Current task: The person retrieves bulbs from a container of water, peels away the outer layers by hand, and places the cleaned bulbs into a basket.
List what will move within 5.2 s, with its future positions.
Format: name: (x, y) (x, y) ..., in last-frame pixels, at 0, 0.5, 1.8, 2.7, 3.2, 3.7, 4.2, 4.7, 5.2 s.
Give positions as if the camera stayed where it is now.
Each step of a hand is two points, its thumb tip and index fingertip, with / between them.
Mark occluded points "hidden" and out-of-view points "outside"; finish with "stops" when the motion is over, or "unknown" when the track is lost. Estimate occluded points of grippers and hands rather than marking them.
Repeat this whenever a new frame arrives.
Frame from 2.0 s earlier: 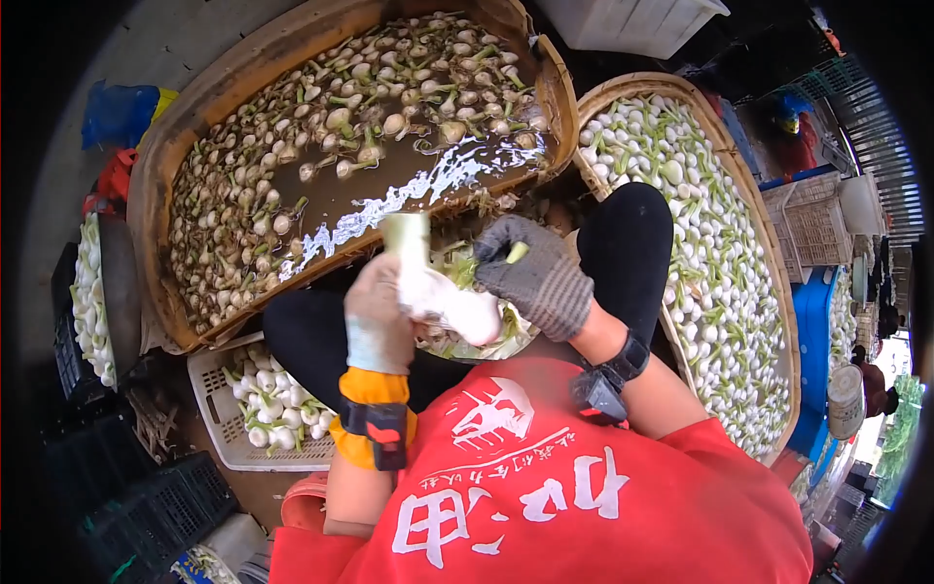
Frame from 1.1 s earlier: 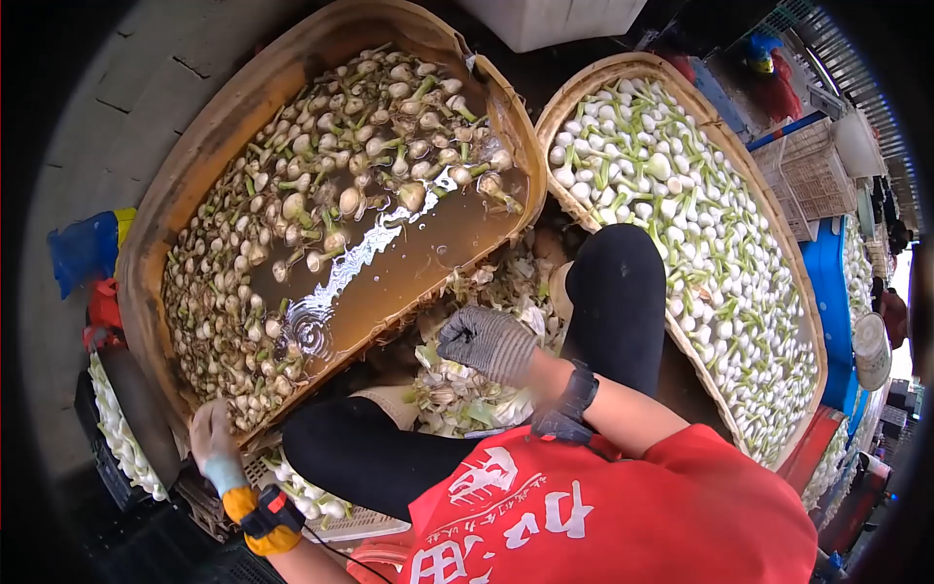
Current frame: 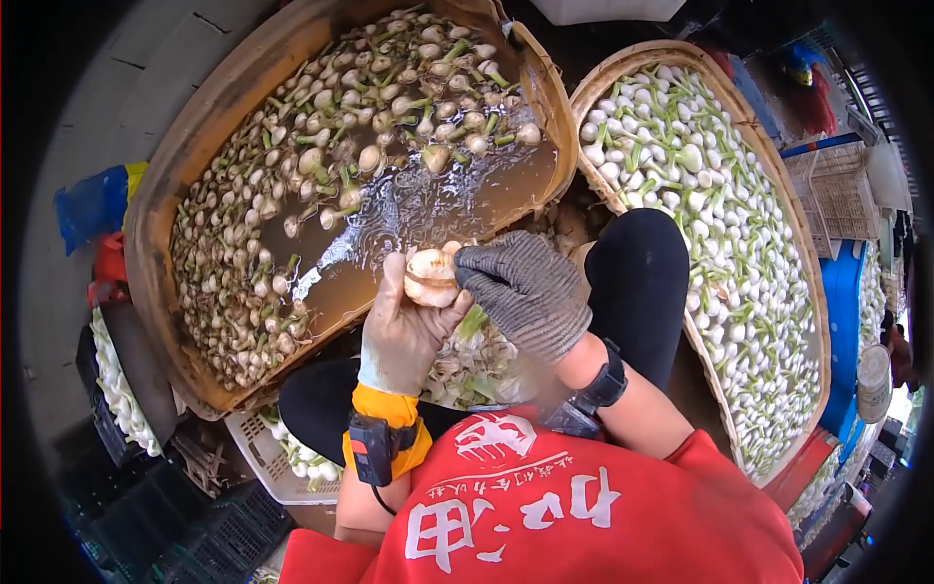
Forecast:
garlic bulb with green stem: (430, 277) (423, 371) (447, 489) (506, 342) hidden hidden hidden hidden hidden
garlic bulb with green stem: (435, 158) (435, 158) (435, 158) (435, 158) (435, 158) (423, 165) (427, 182) (434, 316) (409, 413)
left hand: (385, 263)/(429, 246) (391, 331)/(441, 327) (435, 439)/(438, 418) (421, 365)/(389, 323) (226, 415)/(226, 419) (417, 181)/(402, 179) (398, 160)/(442, 162) (394, 273)/(438, 290) (335, 372)/(439, 359)
right hand: (472, 280)/(469, 259) (457, 356)/(464, 342) (423, 435)/(459, 389) (534, 322)/(522, 285) (481, 327)/(499, 315) (472, 315)/(488, 304) (481, 263)/(482, 246) (456, 324)/(457, 303) (506, 267)/(520, 254)

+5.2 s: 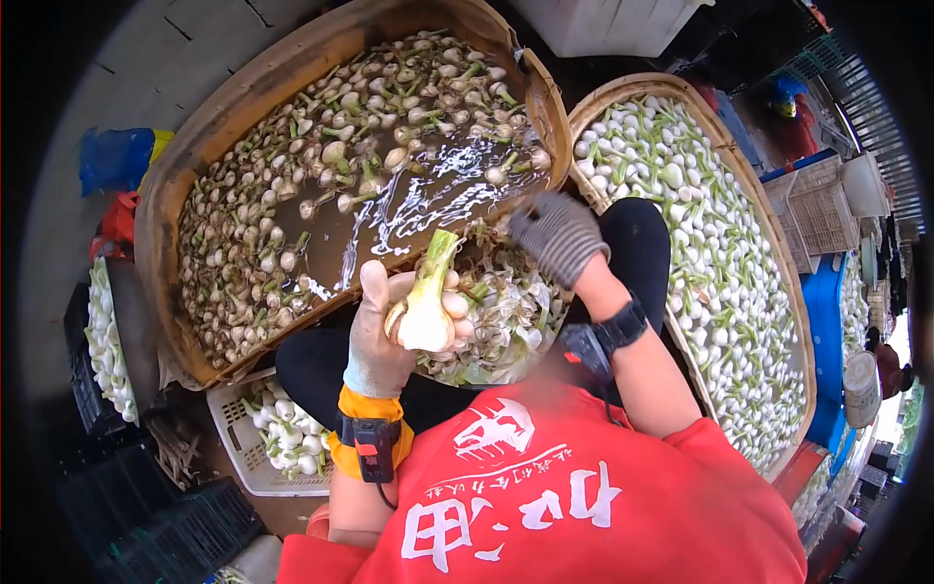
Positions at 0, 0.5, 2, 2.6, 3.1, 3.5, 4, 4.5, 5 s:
garlic bulb with green stem: (425, 314) (485, 338) hidden hidden hidden hidden hidden hidden hidden
garlic bulb with green stem: hidden hidden (491, 136) (478, 191) (454, 251) (436, 310) (457, 345) (529, 236) hidden
left hand: (363, 268)/(452, 282) (488, 343)/(482, 332) (510, 167)/(510, 140) (439, 171)/(487, 177) (428, 232)/(463, 241) (419, 294)/(454, 293) (455, 322)/(459, 302) (322, 263)/(341, 260) (467, 185)/(460, 177)
right hand: (512, 217)/(523, 214) (460, 296)/(456, 284) (503, 226)/(497, 228) (518, 198)/(511, 184) (476, 264)/(481, 257) (542, 156)/(541, 156) (442, 304)/(466, 284) (558, 228)/(569, 219) (499, 244)/(498, 227)

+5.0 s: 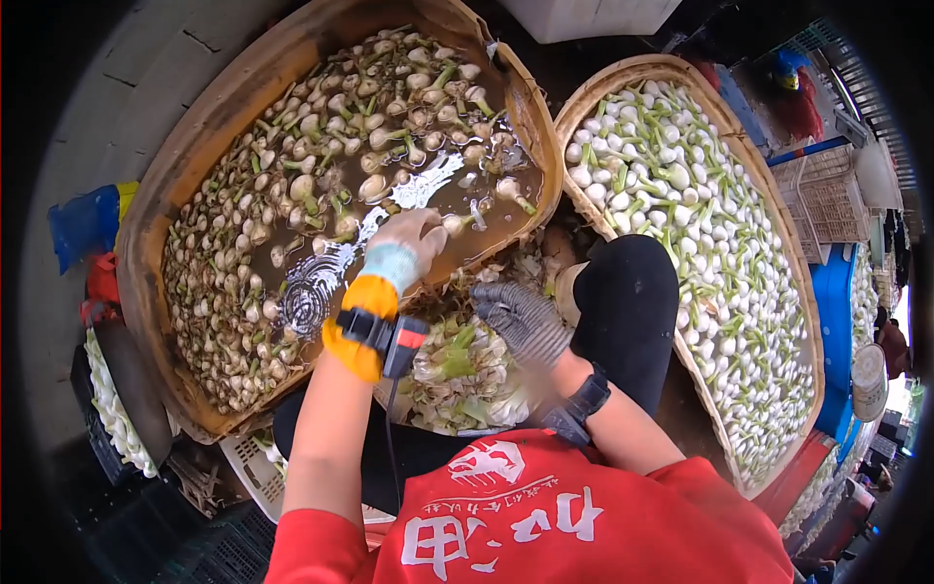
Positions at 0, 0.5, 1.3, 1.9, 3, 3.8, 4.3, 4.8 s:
garlic bulb with green stem: (454, 225) (441, 233) (420, 379) (398, 480) hidden hidden hidden hidden
garlic bulb with green stem: (508, 188) (508, 188) (508, 188) (508, 188) (508, 188) (474, 237) (445, 355) (421, 439)
left hand: (442, 232)/(433, 219) (412, 206)/(460, 226) (387, 371)/(428, 366) (373, 458)/(427, 446) (460, 282)/(461, 298) (434, 214)/(488, 231) (415, 356)/(453, 331) (439, 440)/(458, 416)
right hand: (480, 316)/(479, 293) (488, 293)/(487, 281) (452, 381)/(456, 368) (453, 361)/(469, 346) (502, 324)/(508, 308) (514, 276)/(512, 260) (476, 361)/(491, 351) (475, 369)/(483, 352)

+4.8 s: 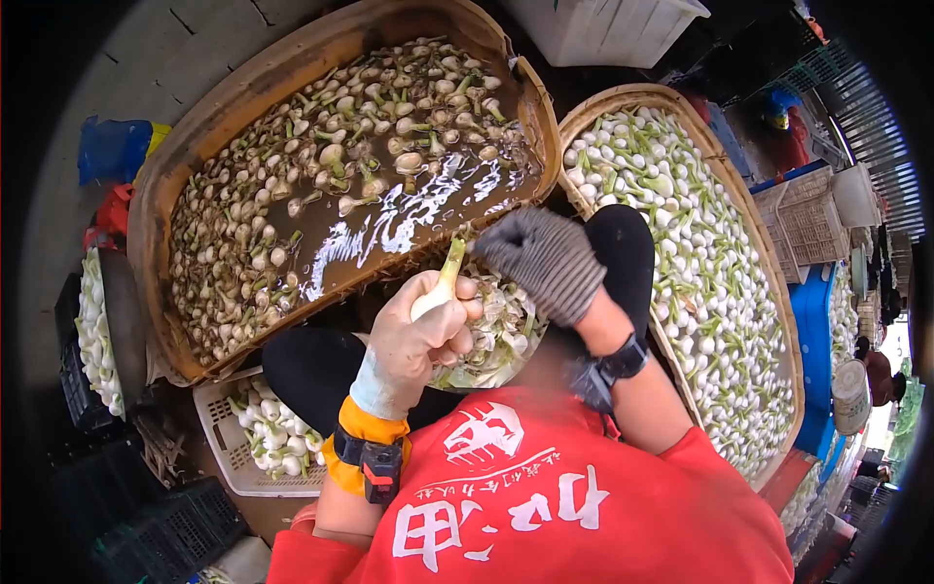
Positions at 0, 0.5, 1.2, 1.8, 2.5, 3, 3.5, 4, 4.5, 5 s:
garlic bulb with green stem: (433, 299) (447, 334) (644, 156) hidden hidden hidden hidden hidden hidden hidden
garlic bulb with green stem: hidden hidden hidden (385, 219) (419, 255) (431, 305) (415, 307) (430, 350) (461, 363) (510, 252)
left hand: (452, 296)/(467, 293) (442, 290)/(457, 287) (475, 295)/(479, 287) (390, 231)/(389, 220) (401, 231)/(431, 245) (389, 287)/(455, 284) (372, 297)/(438, 289) (414, 330)/(458, 325) (450, 330)/(459, 332) (437, 317)/(432, 302)
right hand: (488, 248)/(494, 245) (435, 320)/(468, 304) (642, 151)/(661, 141) (464, 257)/(460, 235) (444, 276)/(435, 258) (513, 140)/(521, 137) (432, 341)/(430, 323) (489, 203)/(506, 202) (439, 337)/(464, 300) (527, 244)/(537, 228)

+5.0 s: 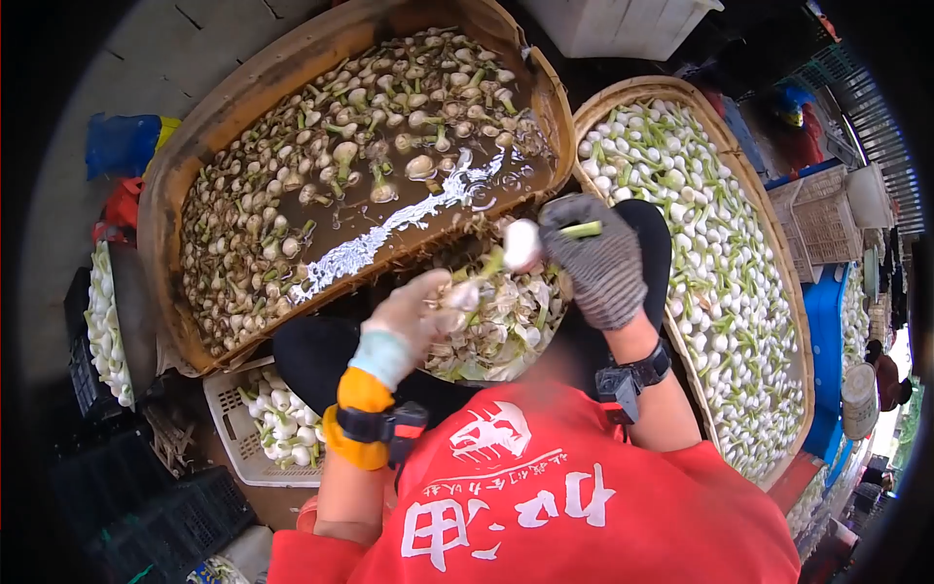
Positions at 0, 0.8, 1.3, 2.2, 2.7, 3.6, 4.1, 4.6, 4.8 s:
garlic bulb with green stem: (382, 191) (398, 187) (433, 190) (449, 332) (429, 356) (473, 365) (534, 243) hidden hidden
left hand: (449, 309)/(445, 293) (385, 180)/(398, 188) (391, 203)/(439, 208) (419, 279)/(458, 285) (386, 294)/(441, 291) (438, 316)/(460, 310) (346, 288)/(366, 274) (277, 293)/(276, 284) (200, 362)/(211, 371)
right hand: (542, 236)/(552, 219) (481, 257)/(480, 232) (457, 233)/(450, 216) (459, 277)/(471, 267) (449, 333)/(436, 300) (448, 302)/(474, 294) (575, 227)/(571, 210) (465, 292)/(453, 268) (473, 300)/(477, 299)

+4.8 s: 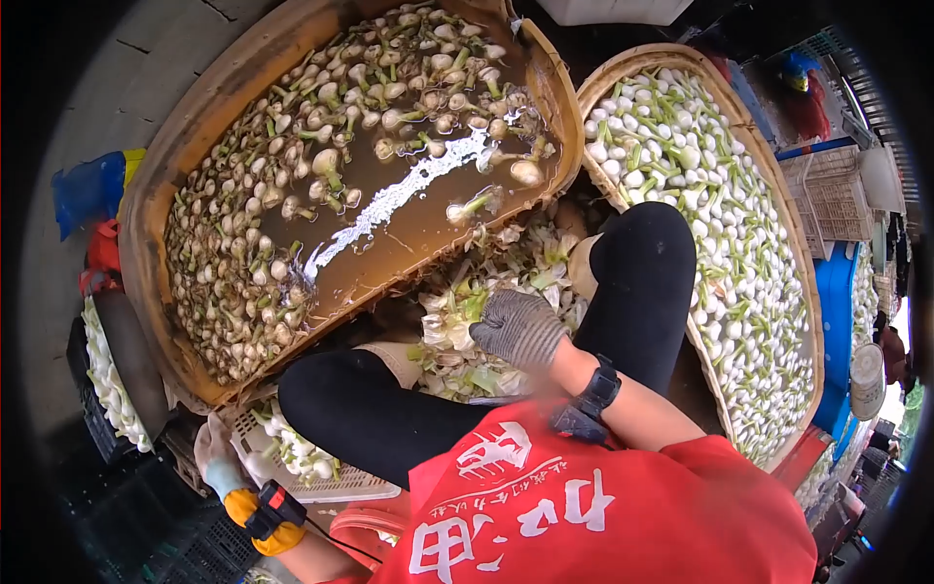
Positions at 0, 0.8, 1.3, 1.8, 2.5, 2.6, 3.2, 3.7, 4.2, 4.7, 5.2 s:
garlic bulb with green stem: hidden (447, 206) (444, 323) (444, 418) (464, 410) (505, 374) hidden hidden hidden hidden hidden
garlic bulb with green stem: (525, 172) (525, 172) (525, 172) (525, 172) (525, 172) (525, 172) (525, 172) (527, 160) (477, 263) (460, 392) (471, 409)
small knife: hidden hidden hidden (482, 254) hidden hidden hidden hidden hidden (551, 177) hidden
left hand: (209, 414)/(222, 420) (413, 178)/(464, 201) (404, 299)/(450, 313) (411, 403)/(475, 388) (416, 361)/(430, 354) (369, 352)/(387, 350) (527, 176)/(516, 183) (520, 132)/(547, 153) (444, 233)/(478, 248) (423, 390)/(482, 328) (439, 386)/(473, 367)
right hand: (483, 331)/(487, 329) (498, 293)/(499, 281) (462, 340)/(450, 313) (516, 197)/(527, 180) (467, 393)/(473, 362) (515, 352)/(519, 327) (520, 250)/(530, 229) (557, 213)/(558, 201) (508, 258)/(497, 225) (581, 161)/(583, 138) (463, 351)/(481, 334)

